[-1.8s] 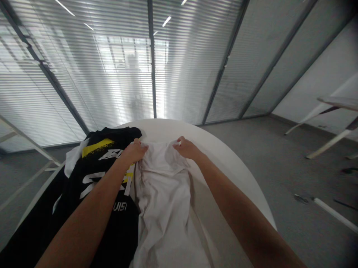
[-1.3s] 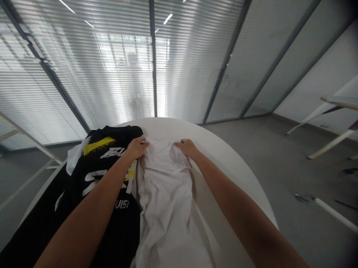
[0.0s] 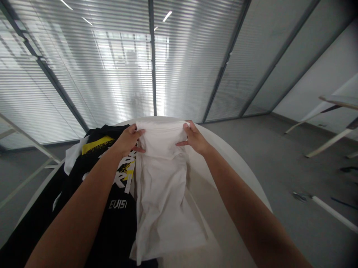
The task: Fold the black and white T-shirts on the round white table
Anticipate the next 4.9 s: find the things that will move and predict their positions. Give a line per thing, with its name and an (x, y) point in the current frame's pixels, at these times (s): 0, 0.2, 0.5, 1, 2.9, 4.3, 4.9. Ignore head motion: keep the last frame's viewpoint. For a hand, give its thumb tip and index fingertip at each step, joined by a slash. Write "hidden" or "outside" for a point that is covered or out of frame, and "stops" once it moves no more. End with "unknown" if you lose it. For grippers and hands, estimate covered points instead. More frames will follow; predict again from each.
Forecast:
white T-shirt: (164, 190) (163, 177) (161, 170) (160, 173) (168, 131) (167, 179) (167, 161)
left hand: (147, 131)/(146, 127) (145, 124)/(144, 119) (144, 129)/(143, 123) (141, 143)/(141, 137) (130, 100)/(130, 95) (150, 158)/(145, 162) (147, 143)/(147, 145)
right hand: (185, 124)/(181, 125) (188, 118)/(184, 118) (186, 123)/(183, 125) (186, 135)/(183, 139) (215, 100)/(218, 104) (184, 163)/(185, 156) (185, 139)/(184, 141)

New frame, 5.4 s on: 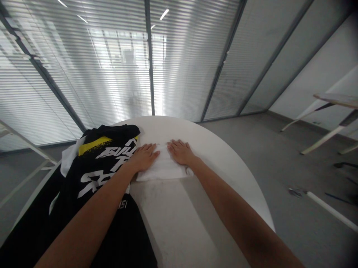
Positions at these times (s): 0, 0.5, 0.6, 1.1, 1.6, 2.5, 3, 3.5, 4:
white T-shirt: (164, 162) (165, 162) (165, 162) (169, 170) (168, 170) (204, 162) (231, 156) stops
left hand: (159, 153)/(156, 145) (147, 145)/(149, 140) (144, 142)/(147, 136) (137, 144)/(140, 138) (138, 145)/(139, 147) (140, 148)/(140, 148) (118, 170)/(116, 157) (101, 168)/(92, 160) (91, 151)/(92, 147)
right hand: (169, 147)/(168, 143) (174, 145)/(174, 142) (169, 147)/(168, 140) (174, 159)/(180, 157) (172, 152)/(175, 151) unknown

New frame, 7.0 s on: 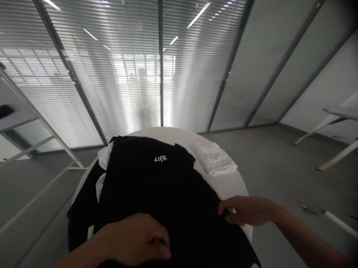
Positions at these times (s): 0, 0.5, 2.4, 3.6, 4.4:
black T-shirt with white and yellow print: (159, 199) (161, 198) (163, 179) stops
left hand: (165, 246)/(170, 246) (139, 161)/(138, 158) (123, 142)/(121, 143) (127, 142)/(126, 140) (130, 141)/(128, 140)
right hand: (228, 213)/(220, 212) (181, 161)/(178, 154) (183, 134)/(182, 132) (179, 132)/(178, 131) (182, 136)/(184, 136)

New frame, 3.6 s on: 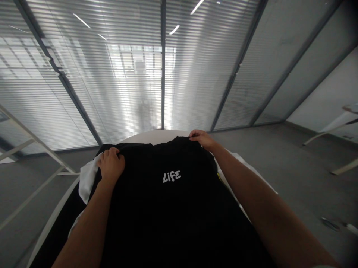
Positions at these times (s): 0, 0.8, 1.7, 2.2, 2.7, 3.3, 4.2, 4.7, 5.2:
black T-shirt with white and yellow print: (169, 208) (169, 210) (168, 204) (167, 205) (168, 204) (168, 204) (162, 206) stops
left hand: (120, 156)/(119, 152) (124, 153)/(121, 151) (147, 145)/(146, 144) (147, 147)/(146, 146) (146, 147)/(146, 146) (148, 146)/(146, 144) (115, 163)/(110, 165) (108, 170)/(106, 169) (106, 160)/(103, 161)
right hand: (190, 140)/(188, 137) (193, 145)/(195, 144) (198, 141)/(200, 140) (205, 156)/(203, 149) (216, 148)/(207, 140) (217, 141)/(214, 138) (165, 163)/(163, 156) stops

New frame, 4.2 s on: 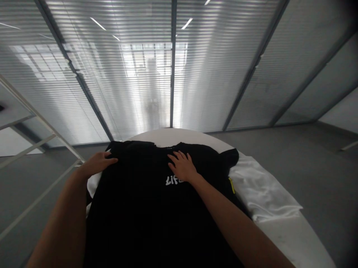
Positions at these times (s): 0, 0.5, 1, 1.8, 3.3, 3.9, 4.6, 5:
left hand: (120, 161)/(116, 162) (112, 167)/(111, 165) (111, 157)/(109, 157) (113, 152)/(111, 158) (128, 149)/(131, 143) (141, 151)/(143, 146) (144, 160)/(143, 151) (145, 160)/(143, 150)
right hand: (170, 163)/(169, 155) (169, 163)/(169, 155) (169, 163)/(169, 155) (169, 163)/(168, 155) (153, 149)/(147, 150) (152, 161)/(153, 154) (145, 171)/(149, 158) (162, 183)/(162, 170)

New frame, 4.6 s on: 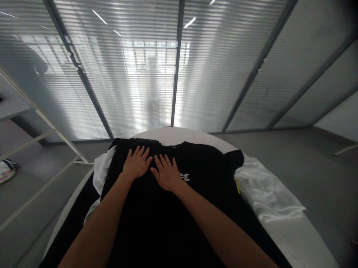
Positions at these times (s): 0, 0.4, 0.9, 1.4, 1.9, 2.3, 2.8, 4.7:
left hand: (151, 158)/(149, 149) (151, 158)/(149, 149) (148, 157)/(150, 150) (171, 175)/(169, 163) (172, 175)/(169, 163) (170, 174)/(169, 164) stops
right hand: (152, 169)/(155, 157) (170, 182)/(169, 168) (182, 191)/(179, 176) (183, 191)/(181, 177) (183, 191)/(181, 177) (183, 191)/(180, 177) (192, 178)/(187, 172) (231, 157)/(241, 159)

